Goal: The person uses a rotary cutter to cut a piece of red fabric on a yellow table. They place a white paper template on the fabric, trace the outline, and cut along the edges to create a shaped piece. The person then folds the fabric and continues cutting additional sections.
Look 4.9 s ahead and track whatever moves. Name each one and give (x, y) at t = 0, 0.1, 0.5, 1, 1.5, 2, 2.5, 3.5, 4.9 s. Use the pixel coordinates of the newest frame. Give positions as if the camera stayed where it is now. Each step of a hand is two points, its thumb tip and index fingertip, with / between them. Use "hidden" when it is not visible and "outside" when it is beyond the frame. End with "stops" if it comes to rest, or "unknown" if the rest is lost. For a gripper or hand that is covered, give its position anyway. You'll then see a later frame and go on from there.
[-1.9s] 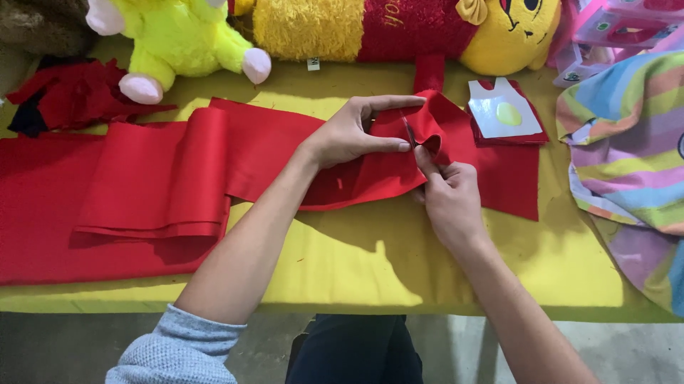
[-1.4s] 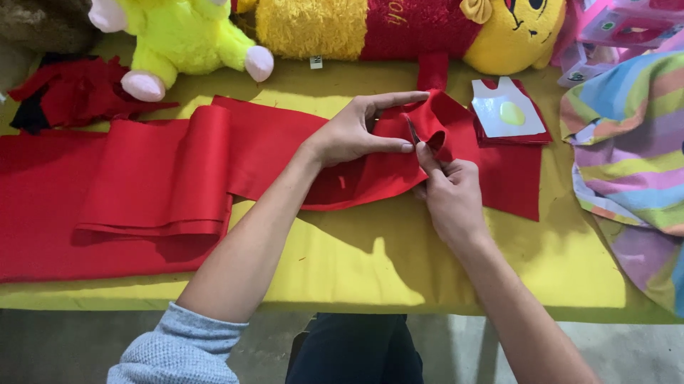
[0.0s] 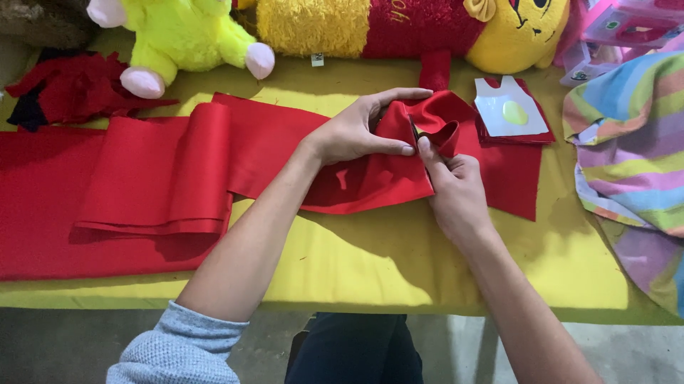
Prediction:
left hand: (411, 152)/(430, 89) (412, 152)/(430, 89) (412, 155)/(431, 89) (412, 154)/(433, 88) (413, 132)/(424, 85) (404, 118)/(402, 92) (404, 120)/(401, 108) (408, 123)/(408, 111) (403, 114)/(404, 116)
right hand: (423, 139)/(416, 172) (424, 137)/(414, 170) (424, 138)/(414, 176) (423, 135)/(410, 166) (426, 131)/(408, 158) (422, 133)/(401, 156) (422, 129)/(405, 156) (421, 129)/(403, 152) (424, 126)/(403, 144)

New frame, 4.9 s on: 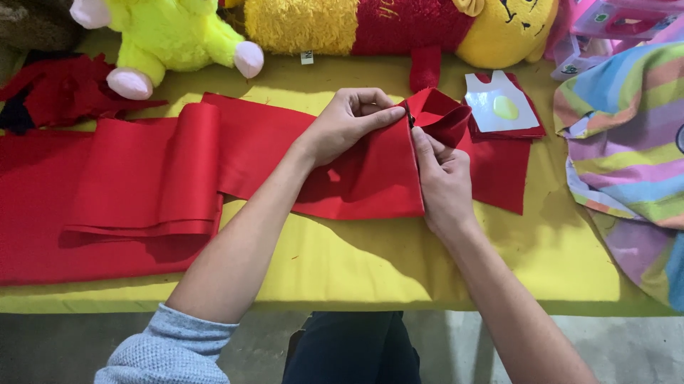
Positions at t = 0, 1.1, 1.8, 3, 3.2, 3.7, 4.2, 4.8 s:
thread snips: (411, 123) (410, 122) (411, 120) (411, 115) (412, 115) (462, 159) (479, 252) (479, 252)
wide red fabric piece: (487, 162) (485, 164) (487, 164) (488, 161) (434, 135) (434, 135) (434, 135) (470, 150)
short red fabric strip: (320, 173) (318, 174) (319, 173) (321, 171) (319, 169) (275, 145) (296, 165) (302, 177)
left hand: (398, 113)/(398, 114) (395, 121)/(397, 120) (395, 117)/(398, 117) (395, 121)/(398, 120) (395, 118)/(398, 118) (374, 98)/(369, 105) (402, 179)/(403, 172) (420, 163)/(378, 120)
right hand: (418, 124)/(398, 142) (409, 130)/(389, 139) (414, 129)/(397, 135) (414, 127)/(397, 136) (415, 128)/(398, 138) (468, 160)/(454, 141) (488, 181)/(518, 161) (528, 164)/(531, 121)

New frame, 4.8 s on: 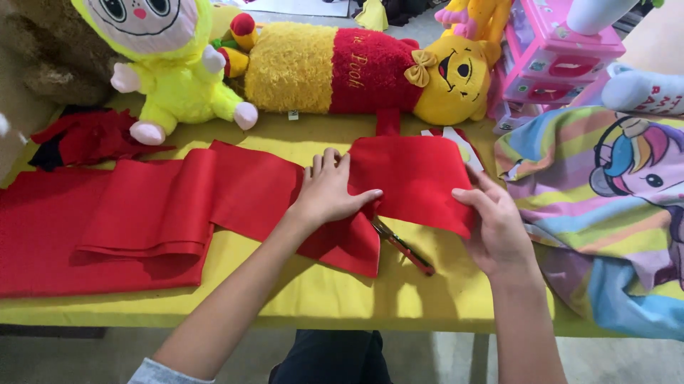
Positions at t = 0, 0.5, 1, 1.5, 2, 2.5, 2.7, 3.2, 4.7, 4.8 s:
wide red fabric piece: (415, 179) (436, 152) (417, 149) (401, 153) (370, 169) (355, 183) (354, 187) (359, 185) (377, 211) (377, 211)
short red fabric strip: (280, 201) (281, 202) (288, 188) (240, 173) (241, 180) (241, 180) (241, 180) (241, 180) (253, 205) (262, 193)
left hand: (378, 190)/(347, 158) (376, 154)/(359, 145) (331, 241)/(314, 183) (311, 222)/(304, 180) (340, 138)/(340, 141) (308, 133)/(348, 136) (317, 136)/(355, 149) (345, 151)/(341, 132) (226, 193)/(201, 157) (215, 197)/(179, 165)
right hand: (457, 190)/(461, 158) (463, 164)/(472, 110) (441, 154)/(458, 112) (414, 167)/(417, 150) (397, 198)/(395, 172) (396, 155)/(399, 145) (392, 160)/(398, 147) (390, 158)/(396, 141) (264, 205)/(286, 195) (279, 194)/(290, 188)

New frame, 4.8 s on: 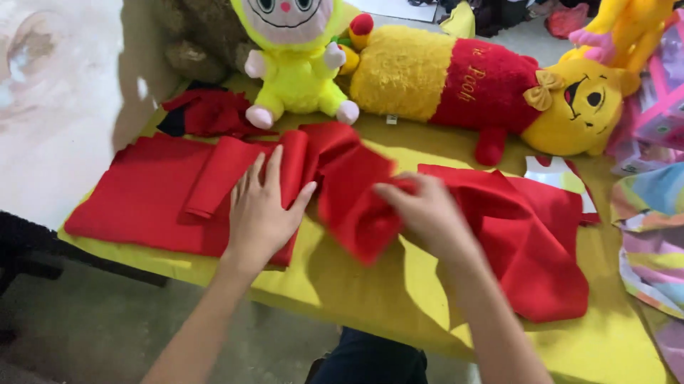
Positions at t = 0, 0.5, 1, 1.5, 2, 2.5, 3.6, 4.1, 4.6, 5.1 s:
short red fabric strip: (355, 192) (389, 199) (382, 199) (454, 215) (460, 219) (462, 214) (471, 193) (461, 195) (453, 191) (454, 193)
long folded red fabric strip: (244, 174) (255, 191) (267, 184) (345, 201) (366, 205) (361, 198) (284, 169) (374, 156) (293, 158) (263, 178)
left hand: (311, 188)/(281, 151) (285, 167)/(260, 150) (250, 169)/(225, 157) (429, 176)/(422, 171) (377, 236)/(378, 181) (393, 213)/(399, 189) (197, 123)/(196, 120) (370, 140)/(370, 129) (270, 131)/(262, 117) (198, 152)/(190, 138)
right hand: (374, 196)/(382, 192) (449, 200)/(477, 185) (420, 197)/(439, 171) (450, 193)/(473, 177) (434, 202)/(465, 175) (474, 190)/(470, 186) (555, 191)/(556, 180) (510, 208)/(488, 172) (382, 204)/(393, 199) (277, 204)/(318, 187)

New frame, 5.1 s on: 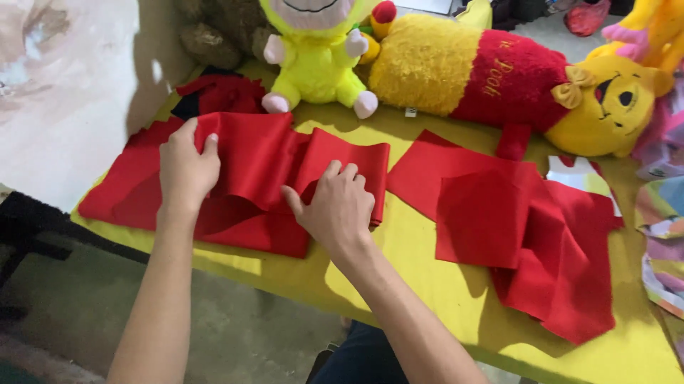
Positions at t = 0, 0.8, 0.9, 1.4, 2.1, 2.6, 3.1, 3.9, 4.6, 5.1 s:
short red fabric strip: (470, 203) (470, 203) (470, 203) (470, 203) (470, 203) (470, 203) (470, 203) (494, 198) (429, 204) (429, 193)
long folded red fabric strip: (283, 169) (286, 178) (290, 179) (283, 176) (236, 175) (218, 168) (216, 163) (174, 163) stops
left hand: (217, 138)/(208, 124) (129, 144)/(137, 116) (134, 144)/(142, 118) (246, 156)/(223, 129) (213, 177)/(211, 161) (203, 190)/(175, 160) (225, 173)/(192, 155) (419, 171)/(408, 158) (358, 172)/(358, 198) (409, 151)/(431, 173)
right hand: (294, 195)/(335, 180) (385, 189)/(400, 192) (396, 191)/(405, 197) (418, 184)/(416, 187) (196, 107)/(215, 113) (187, 150)/(196, 155) (284, 191)/(283, 166) (558, 225)/(564, 217) (510, 195)/(512, 188) (425, 168)/(429, 164)

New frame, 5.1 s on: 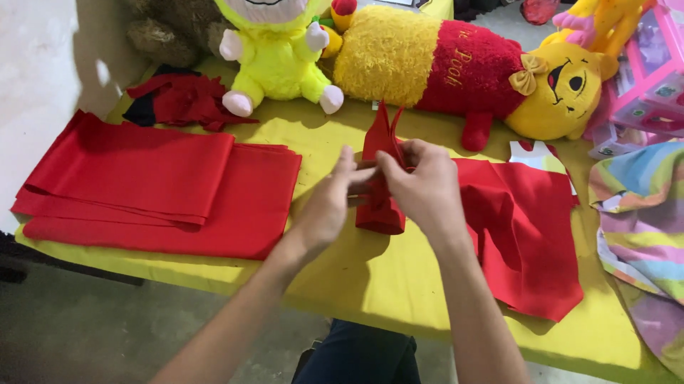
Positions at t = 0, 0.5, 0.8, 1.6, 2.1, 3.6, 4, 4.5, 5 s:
wide red fabric piece: (518, 235) (518, 235) (518, 235) (518, 235) (518, 235) (402, 205) (416, 200) (399, 205) (401, 209)
short red fabric strip: (382, 181) (377, 203) (377, 202) (151, 169) (161, 172) (138, 181) stops
left hand: (359, 138)/(390, 161) (350, 183)/(337, 175) (345, 179)/(331, 175) (117, 162)/(110, 150) (165, 178)/(152, 156) (411, 172)/(389, 155) (394, 203)/(386, 162) (366, 193)/(333, 151) (387, 221)/(386, 185)
right hand: (384, 156)/(389, 152) (427, 209)/(432, 196) (422, 202)/(431, 195) (209, 168)/(224, 170) (213, 175)/(239, 165) (442, 200)/(467, 172) (447, 195)/(452, 192) (456, 198)/(472, 184) (476, 237)/(488, 202)

